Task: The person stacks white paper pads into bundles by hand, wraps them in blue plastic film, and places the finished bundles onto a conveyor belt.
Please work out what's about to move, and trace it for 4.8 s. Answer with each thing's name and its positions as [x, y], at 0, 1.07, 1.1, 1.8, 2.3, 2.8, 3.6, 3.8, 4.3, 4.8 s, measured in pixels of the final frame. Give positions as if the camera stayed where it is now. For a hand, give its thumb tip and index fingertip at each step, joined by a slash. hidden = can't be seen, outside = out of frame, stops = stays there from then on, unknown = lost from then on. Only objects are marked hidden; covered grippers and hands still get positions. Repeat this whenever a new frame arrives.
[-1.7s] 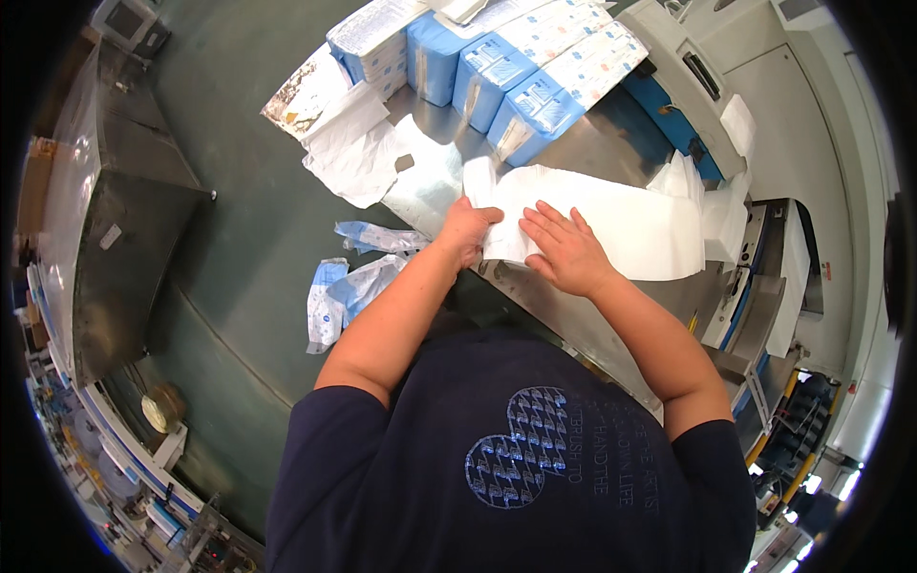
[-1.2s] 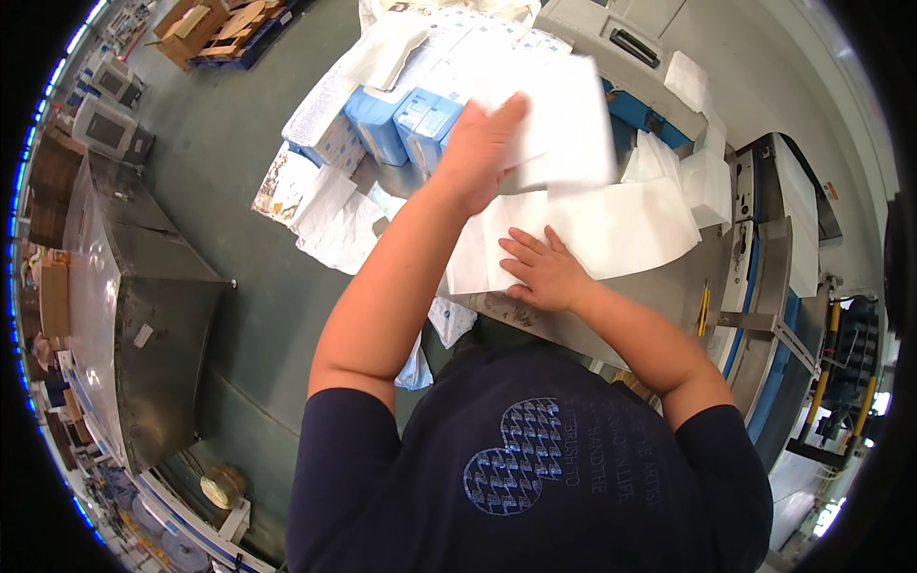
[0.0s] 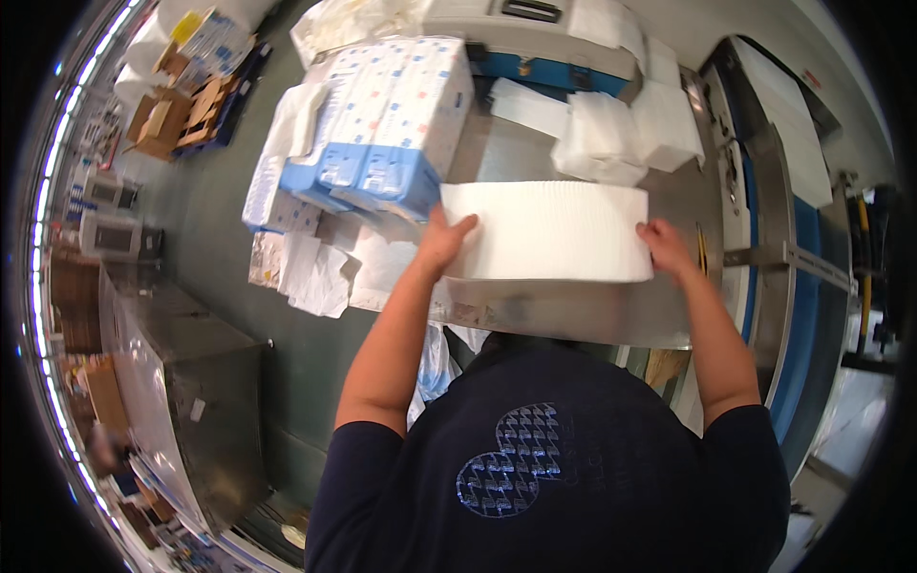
long stack of white folded tissues: [547, 231] [533, 244] stops
loose white tissue sheet: hidden [645, 284] [648, 286] [678, 301] [569, 142] [593, 144] stops
small stack of folded white tissues: [665, 117] [665, 117] [665, 117] [665, 117] [665, 117] [667, 127] [646, 122] [646, 120] [666, 103] [784, 152]
left hand: [471, 218]/[452, 202] [597, 318]/[612, 279] [596, 318]/[612, 279] [602, 323]/[616, 282] [600, 316]/[610, 295] [593, 318]/[604, 301] stops
right hand: [634, 226]/[638, 232] [673, 289]/[674, 291] [676, 289]/[678, 292] [692, 303]/[691, 295] [647, 124]/[645, 127] [730, 145]/[697, 129] [661, 119]/[665, 131] [661, 116]/[665, 127] [688, 103]/[670, 101] [806, 136]/[790, 102]

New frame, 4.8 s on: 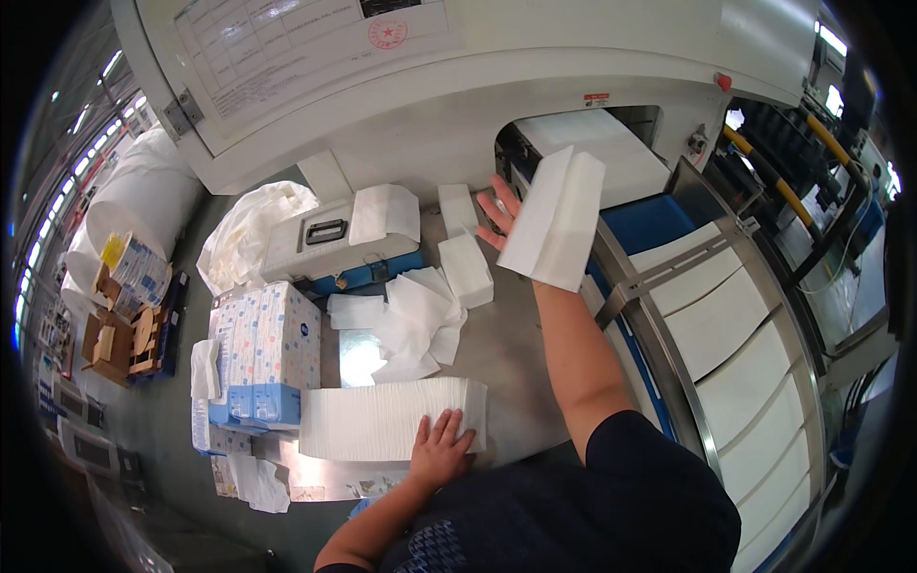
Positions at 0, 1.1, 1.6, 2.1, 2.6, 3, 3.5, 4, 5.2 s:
long stack of white folded tissues: [393, 420] [397, 418] [412, 416] [428, 422] [421, 421] [434, 439] [626, 352] [739, 343] [727, 463]
small stack of folded white tissues: [555, 219] [501, 406] [498, 401] [530, 393] hidden hidden hidden hidden hidden
left hand: [471, 455]/[471, 433] [365, 437]/[349, 421] [349, 420]/[343, 410] [338, 452]/[319, 422] [342, 440]/[340, 431] [338, 446]/[343, 443] [490, 386]/[470, 349] [703, 357]/[678, 358] [562, 413]/[566, 414]
right hand: [557, 189]/[524, 175] [502, 398]/[530, 375] [478, 401]/[500, 370] [516, 414]/[549, 361] [500, 422]/[512, 393] [505, 399]/[518, 392] [709, 320]/[732, 280] [763, 306]/[759, 301] [759, 425]/[782, 407]

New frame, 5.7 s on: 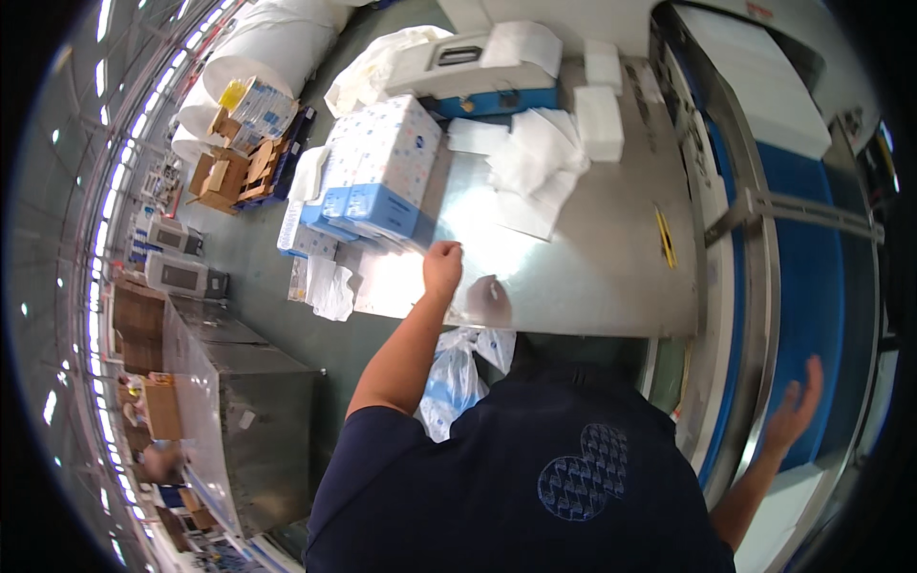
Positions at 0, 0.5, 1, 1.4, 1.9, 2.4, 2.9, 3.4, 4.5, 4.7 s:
blue and white plastic tissue wrapper: [397, 166] [404, 167] [515, 262] [522, 268] [516, 292] [513, 240] [503, 267] [492, 273] [546, 284] [563, 282]
second long stack of white folded tissues: hidden hidden hidden hidden [454, 244] [455, 219] [463, 215] [463, 215] [491, 228] [514, 223]
left hand: [458, 247]/[459, 246] [407, 161]/[408, 157] [470, 287]/[465, 280] [444, 290]/[432, 281] [440, 318]/[420, 319] [522, 263]/[507, 241] [532, 290]/[522, 281] [555, 282]/[547, 277] [438, 214]/[445, 214] [453, 215]/[461, 205]
right hand: [798, 381]/[812, 360] [525, 319]/[523, 299] [505, 258]/[500, 229] [438, 254]/[425, 258] [481, 160]/[483, 163] [574, 241]/[594, 211] [572, 183]/[576, 180] [570, 215]/[576, 222] [613, 276]/[621, 262] [628, 283]/[634, 265]

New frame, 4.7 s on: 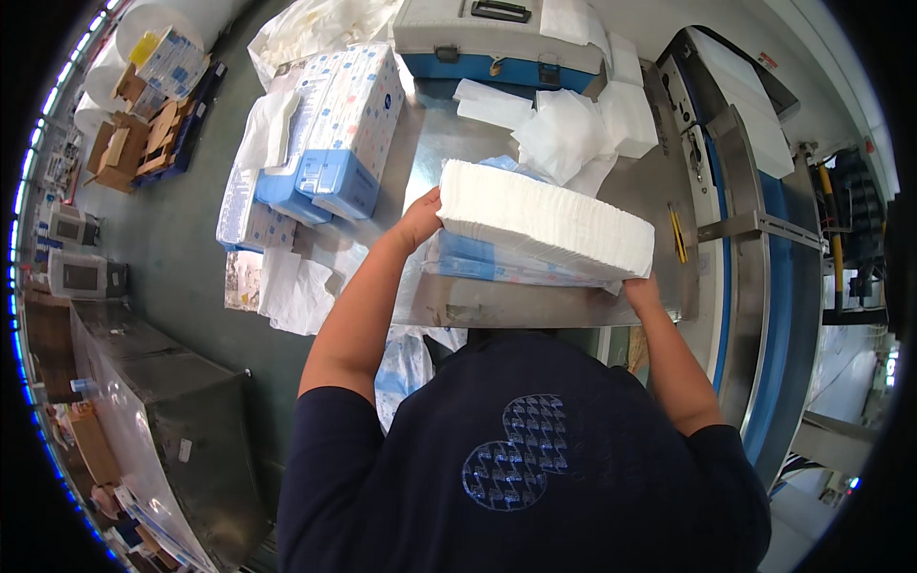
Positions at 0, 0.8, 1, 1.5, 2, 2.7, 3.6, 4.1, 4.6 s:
blue and white plastic tissue wrapper: [526, 265] [398, 383] stops
second long stack of white folded tissues: [546, 219] [318, 417] [376, 314] [494, 258] [456, 228] [408, 245] [429, 237] [429, 237] [483, 219]
folded wad of white tissues: hidden hidden hidden hidden hidden [395, 259] [347, 283] [391, 292] [473, 77]
left hand: [457, 201]/[459, 189] [201, 493]/[208, 467] [219, 379]/[239, 366] [385, 231]/[391, 242] [374, 251]/[378, 245] [380, 249]/[389, 244] [309, 274]/[328, 261] [375, 250]/[390, 239] [387, 233]/[399, 235]
right hand: [622, 275]/[627, 258] [419, 393]/[391, 342] [475, 277]/[463, 283] [598, 255]/[590, 254] [561, 175]/[567, 168] [407, 280]/[387, 270] [414, 291]/[404, 270] [382, 277]/[387, 223] [572, 135]/[590, 136]

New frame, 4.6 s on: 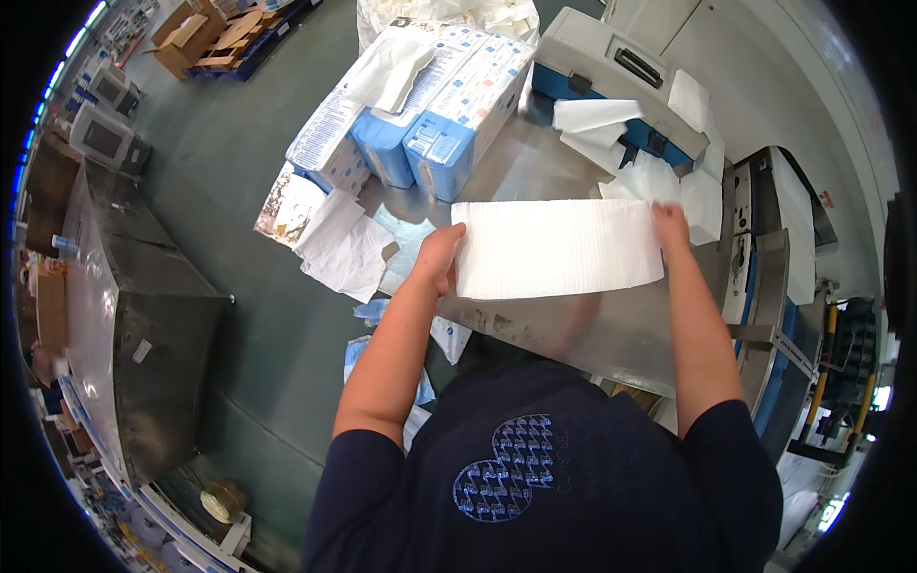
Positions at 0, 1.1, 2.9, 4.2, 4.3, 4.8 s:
folded wad of white tissues: [596, 116] [552, 125] stops
thin white tissue sheets: hidden [611, 283] [648, 201] [640, 183] stops
second small stack of folded white tissues: [701, 201] [701, 201] [701, 201] [688, 198] [691, 195] [750, 208]
left hand: [465, 224]/[469, 230] [584, 271]/[566, 266] [598, 329]/[609, 292] [595, 331]/[608, 297] unknown
right hand: [652, 202]/[664, 209] [616, 285]/[608, 282] [645, 243]/[648, 243] [700, 200]/[701, 210] [703, 198]/[705, 208] [767, 228]/[755, 203]

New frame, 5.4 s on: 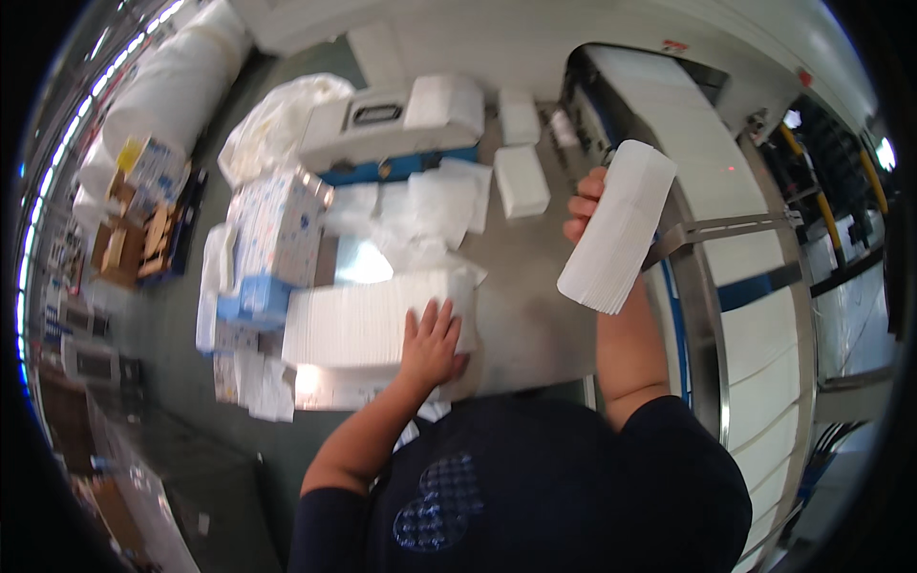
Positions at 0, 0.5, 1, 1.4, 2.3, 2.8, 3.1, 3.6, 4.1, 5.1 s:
second long stack of white folded tissues: [377, 321] [377, 321] [377, 321] [386, 321] [467, 351] [470, 354] [465, 353] [739, 297] [761, 337] [751, 406]
second small stack of folded white tissues: [619, 226] [538, 321] [509, 308] [488, 308] [590, 329] [571, 330] [556, 333] hidden hidden hidden
left hand: [462, 356]/[456, 319] [472, 349]/[467, 314] [384, 334]/[370, 309] [305, 317]/[311, 324] [378, 395]/[369, 373] [366, 349]/[367, 361] [388, 359]/[384, 348] [634, 311]/[622, 258] [739, 338]/[725, 340] [687, 402]/[683, 406]
right hand: [631, 190]/[604, 180] [527, 311]/[543, 277] [504, 285]/[515, 284] [465, 287]/[475, 295] [549, 376]/[573, 328] [561, 319]/[568, 318] [537, 333]/[559, 315] [806, 318]/[823, 294] [795, 310]/[791, 308] [719, 409]/[748, 385]

